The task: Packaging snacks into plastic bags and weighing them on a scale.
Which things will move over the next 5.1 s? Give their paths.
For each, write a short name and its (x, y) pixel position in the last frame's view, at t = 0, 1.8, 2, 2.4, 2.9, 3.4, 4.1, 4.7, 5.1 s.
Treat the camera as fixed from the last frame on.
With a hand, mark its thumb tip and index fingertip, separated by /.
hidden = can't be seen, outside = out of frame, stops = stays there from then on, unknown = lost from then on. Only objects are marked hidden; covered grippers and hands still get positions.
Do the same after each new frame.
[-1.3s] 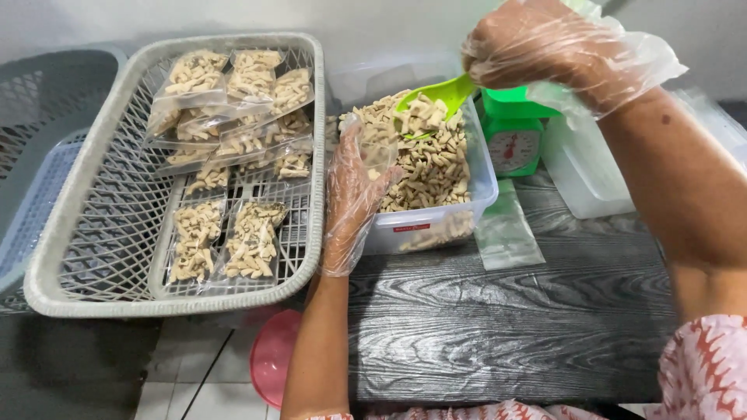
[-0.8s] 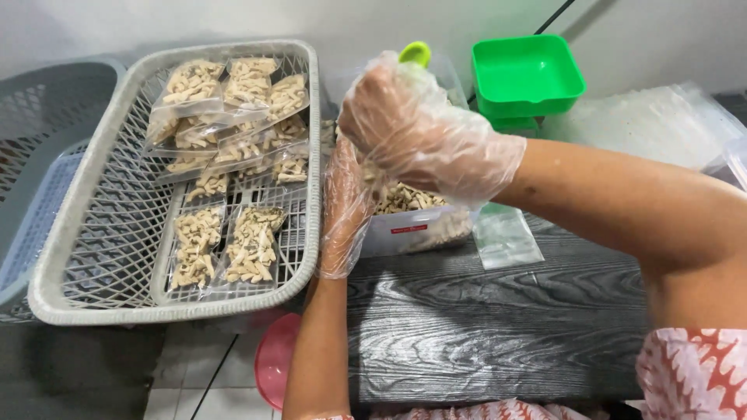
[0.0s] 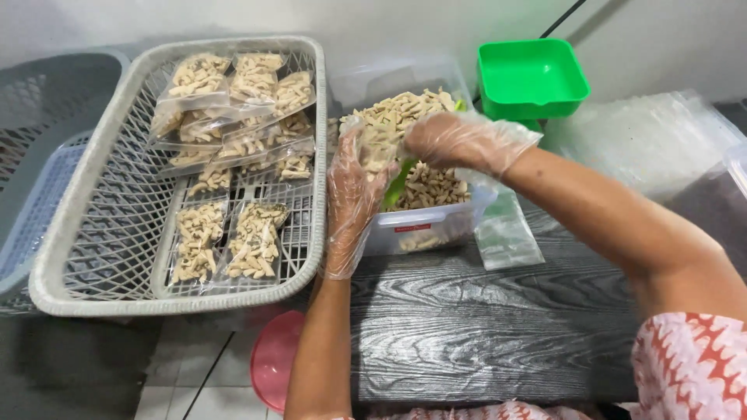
lime green plastic scoop: (400, 181) (434, 103) (415, 112) (432, 163) (422, 187) stops
small clear bag of snack sticks: (377, 157) (370, 187) (377, 192) (378, 184) (389, 184) (393, 177) (389, 150) (393, 147) (472, 68)
left hand: (405, 161)/(367, 122) (407, 164)/(363, 123) (406, 165)/(360, 124) (390, 171)/(368, 132) (389, 150)/(375, 135) (383, 146)/(368, 126) (430, 185)/(387, 129) (428, 183)/(396, 132) (402, 172)/(392, 136)
right hand: (431, 136)/(437, 145) (411, 129)/(419, 133) (401, 127)/(415, 142) (458, 149)/(465, 158) (421, 185)/(395, 163) (388, 179)/(401, 177) (396, 141)/(402, 142) (413, 138)/(419, 144) (534, 27)/(533, 41)

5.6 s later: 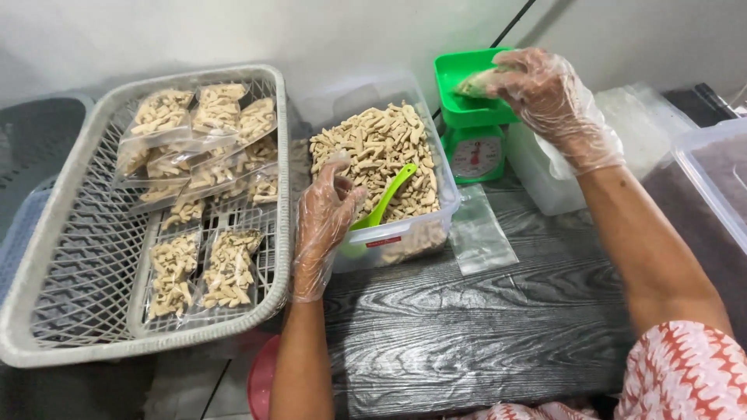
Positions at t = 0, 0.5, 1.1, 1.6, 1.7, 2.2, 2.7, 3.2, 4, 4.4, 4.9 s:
small clear bag of snack sticks: (481, 85) (489, 96) (489, 96) (489, 96) (489, 96) (490, 93) (491, 89) (486, 90) (495, 91) stops
right hand: (494, 83)/(493, 80) (509, 116)/(516, 105) (538, 106)/(543, 95) (525, 113)/(529, 101) (522, 115)/(525, 101) (516, 114)/(513, 103) (521, 106)/(516, 101) (500, 119)/(498, 100) (506, 121)/(508, 105) (506, 117)/(504, 103) (513, 90)/(514, 86)

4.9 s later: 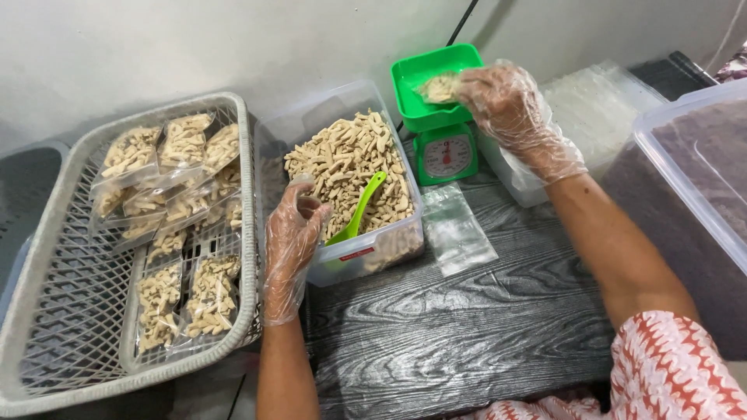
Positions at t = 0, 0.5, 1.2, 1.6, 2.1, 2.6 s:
small clear bag of snack sticks: (442, 89) (386, 115) (336, 215) stops
left hand: (328, 206)/(316, 185) (336, 207)/(310, 172) (325, 207)/(324, 202) (316, 200)/(316, 199) (322, 203)/(319, 207) (315, 198)/(316, 199)
right hand: (461, 89)/(461, 86) (421, 60)/(420, 60) (332, 192)/(328, 181) (340, 193)/(338, 190) (336, 208)/(337, 206) (338, 195)/(341, 190)

